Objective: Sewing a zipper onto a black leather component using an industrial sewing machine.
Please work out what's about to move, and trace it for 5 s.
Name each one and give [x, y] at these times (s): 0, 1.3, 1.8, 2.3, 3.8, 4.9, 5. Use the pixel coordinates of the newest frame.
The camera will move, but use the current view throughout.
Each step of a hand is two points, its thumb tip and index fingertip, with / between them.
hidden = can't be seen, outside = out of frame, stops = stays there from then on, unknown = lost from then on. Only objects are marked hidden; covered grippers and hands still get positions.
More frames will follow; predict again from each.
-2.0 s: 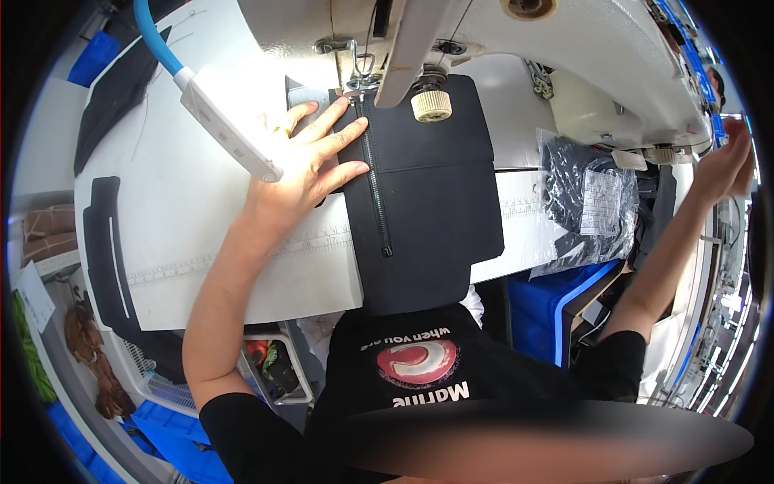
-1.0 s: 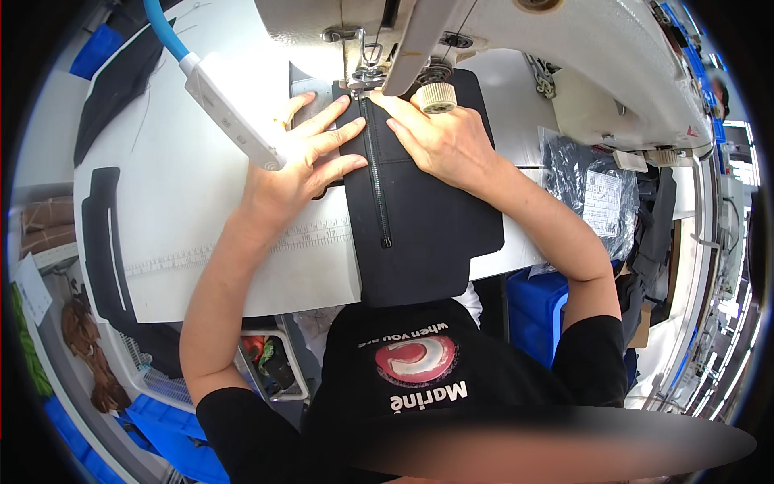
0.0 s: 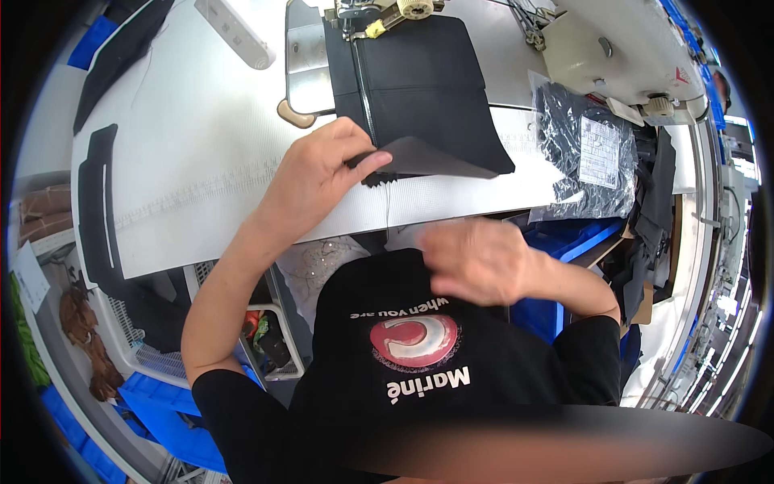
black panel with attached zipper: [414, 103] [404, 113] [413, 121] [411, 118] [411, 87] [404, 58] [404, 56]
left hand: [381, 164]/[364, 157] [358, 219]/[372, 185] [354, 129]/[358, 105] [347, 104]/[348, 77] [347, 104]/[348, 71] stops
right hand: [434, 280]/[436, 250] [393, 164]/[368, 128] [413, 207]/[374, 181] [412, 206]/[374, 181] [400, 161]/[367, 136] [392, 113]/[369, 85] [392, 113]/[370, 84]

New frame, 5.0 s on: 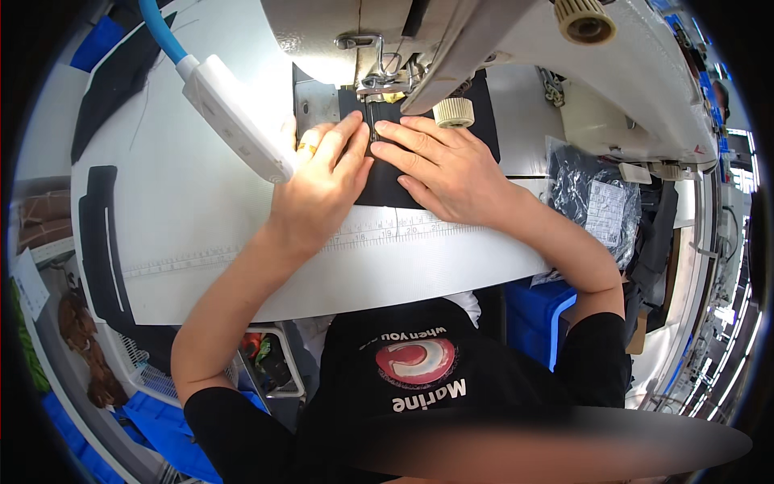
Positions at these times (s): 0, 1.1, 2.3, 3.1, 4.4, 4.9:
black panel with attached zipper: [421, 116] [406, 127] [413, 128] [401, 121] [448, 179] [446, 165]
left hand: [358, 158]/[366, 129] [357, 144]/[366, 120] [354, 133]/[366, 112] [352, 130]/[359, 110] [370, 168]/[366, 124] [373, 169]/[368, 127]
right hand: [405, 177]/[385, 149] [402, 133]/[405, 119] unknown

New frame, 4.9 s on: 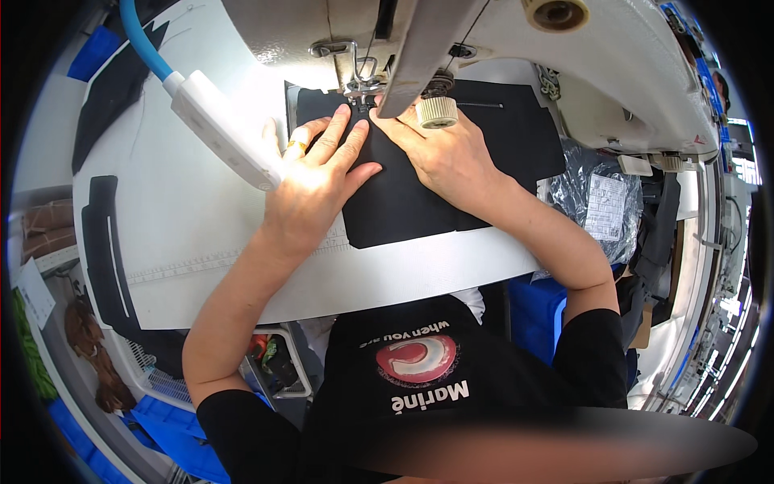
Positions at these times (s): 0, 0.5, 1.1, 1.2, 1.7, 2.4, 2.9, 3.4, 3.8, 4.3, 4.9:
black panel with attached zipper: [441, 163] [438, 163] [436, 154] [437, 154] [444, 152] [439, 148] [438, 144] [437, 149] [435, 146] [404, 275] [401, 274]
metal thread snips: hidden hidden hidden hidden hidden hidden hidden hidden hidden [547, 73] [527, 55]
left hand: [369, 169]/[362, 128] [368, 169]/[364, 126] [361, 155]/[357, 119] [359, 153]/[356, 119] [358, 147]/[355, 118] [355, 147]/[351, 117] [354, 143]/[348, 116] [353, 144]/[354, 113] [351, 141]/[357, 113] [421, 323]/[445, 280] [424, 303]/[436, 279]
right hand: [413, 140]/[379, 114] [407, 145]/[388, 125] [414, 137]/[402, 119] [451, 158]/[416, 131] [721, 111]/[720, 109] [723, 154]/[714, 134] [695, 153]/[694, 141] [478, 122]/[479, 89] [474, 116]/[489, 102] [458, 329]/[456, 339] [528, 63]/[528, 50]

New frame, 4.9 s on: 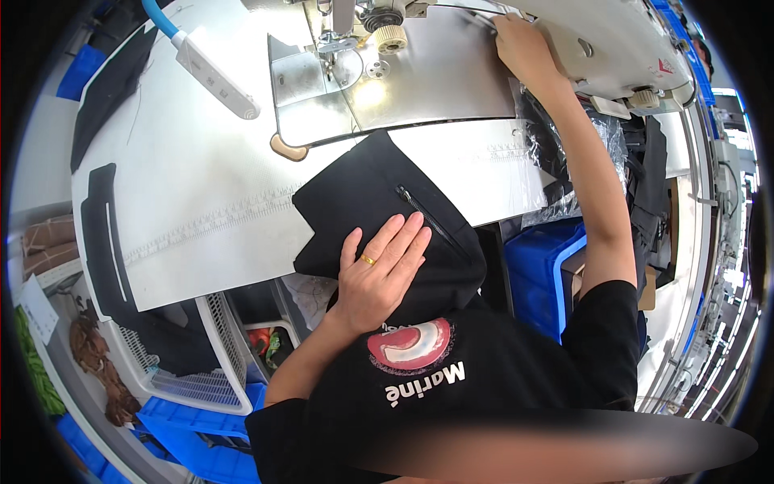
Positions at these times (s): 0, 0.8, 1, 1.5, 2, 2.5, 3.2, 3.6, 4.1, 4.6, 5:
black panel with attached zipper: [389, 230] [388, 221] [397, 228] [367, 136] [363, 123] [362, 126] [339, 159] [316, 180] [135, 126] [103, 96] [103, 96]
metal thread snips: [493, 22] [390, 93] [463, 61] [471, 49] stops
left hand: [415, 259]/[424, 230] [408, 243]/[417, 222] [407, 187]/[402, 132] [260, 110]/[260, 83] [251, 99]/[251, 76] [249, 107]/[251, 79] [241, 142]/[249, 127] [272, 145]/[274, 137] [94, 153]/[97, 152] [73, 154]/[80, 153] [132, 247]/[131, 254]
right hand: [495, 30]/[494, 19] [403, 120]/[382, 91] [461, 93]/[460, 49] [433, 70]/[433, 68] [436, 59]/[426, 43] [436, 52]/[425, 55] [408, 67]/[392, 76] [375, 82]/[363, 91] [380, 81]/[368, 82] [391, 79]/[378, 80] [373, 97]/[360, 85]

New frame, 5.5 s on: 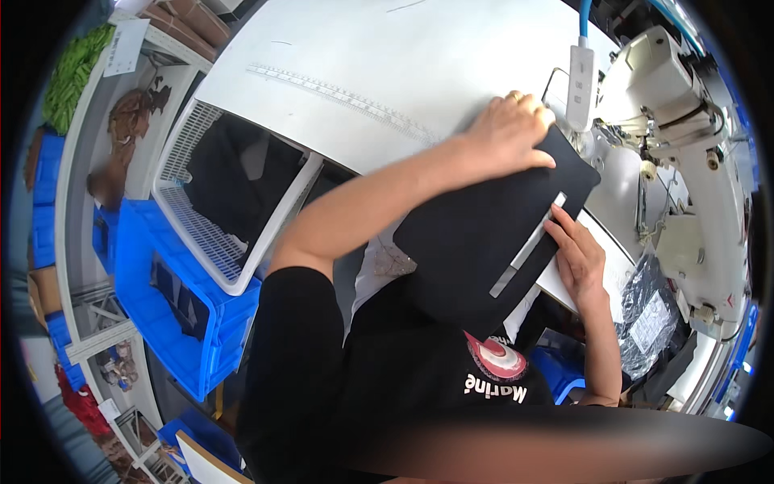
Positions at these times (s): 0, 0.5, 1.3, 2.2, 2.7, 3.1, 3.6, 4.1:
black panel with open slot: [490, 236] [492, 206] [480, 186] [485, 170] [499, 176] stops
dark gray fabric strip: hidden hidden hidden [681, 352] [687, 365] [589, 244] [596, 256] [590, 257]
left hand: [549, 163]/[538, 124] [548, 141]/[536, 121] [536, 98]/[529, 92] [481, 123]/[496, 110] [522, 184]/[551, 175] [538, 217]/[565, 226] [560, 229]/[568, 230] [565, 225]/[571, 220]
right hand: [562, 244]/[552, 221] [561, 224]/[556, 196] [631, 287]/[640, 271] [666, 358]/[670, 360] [686, 369]/[691, 359] [585, 283]/[608, 261] [576, 312]/[606, 292] [601, 293]/[607, 287]

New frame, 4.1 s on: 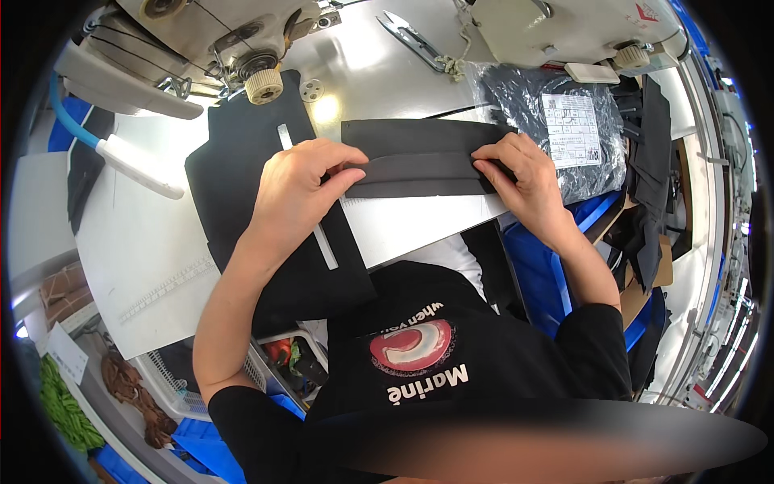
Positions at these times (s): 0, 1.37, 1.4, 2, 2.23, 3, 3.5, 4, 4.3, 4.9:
dark gray fabric strip: [421, 159] [372, 165] [370, 163] [383, 171] [395, 171] [405, 169] [413, 183] [411, 188] stops
loose black zipper: hidden [625, 126] [626, 128] [706, 95] [552, 94] [384, 170] [364, 183] [367, 188] stops
left hand: [354, 174]/[357, 160] [343, 153]/[342, 107] [338, 148]/[338, 102] [344, 154]/[346, 116] [357, 156]/[356, 118] [360, 157]/[366, 121] [356, 158]/[358, 134] [349, 164]/[367, 137] [350, 165]/[363, 139] [352, 162]/[356, 133]
right hand: [480, 165]/[479, 156] [621, 142]/[623, 128] [626, 133]/[630, 121] unknown

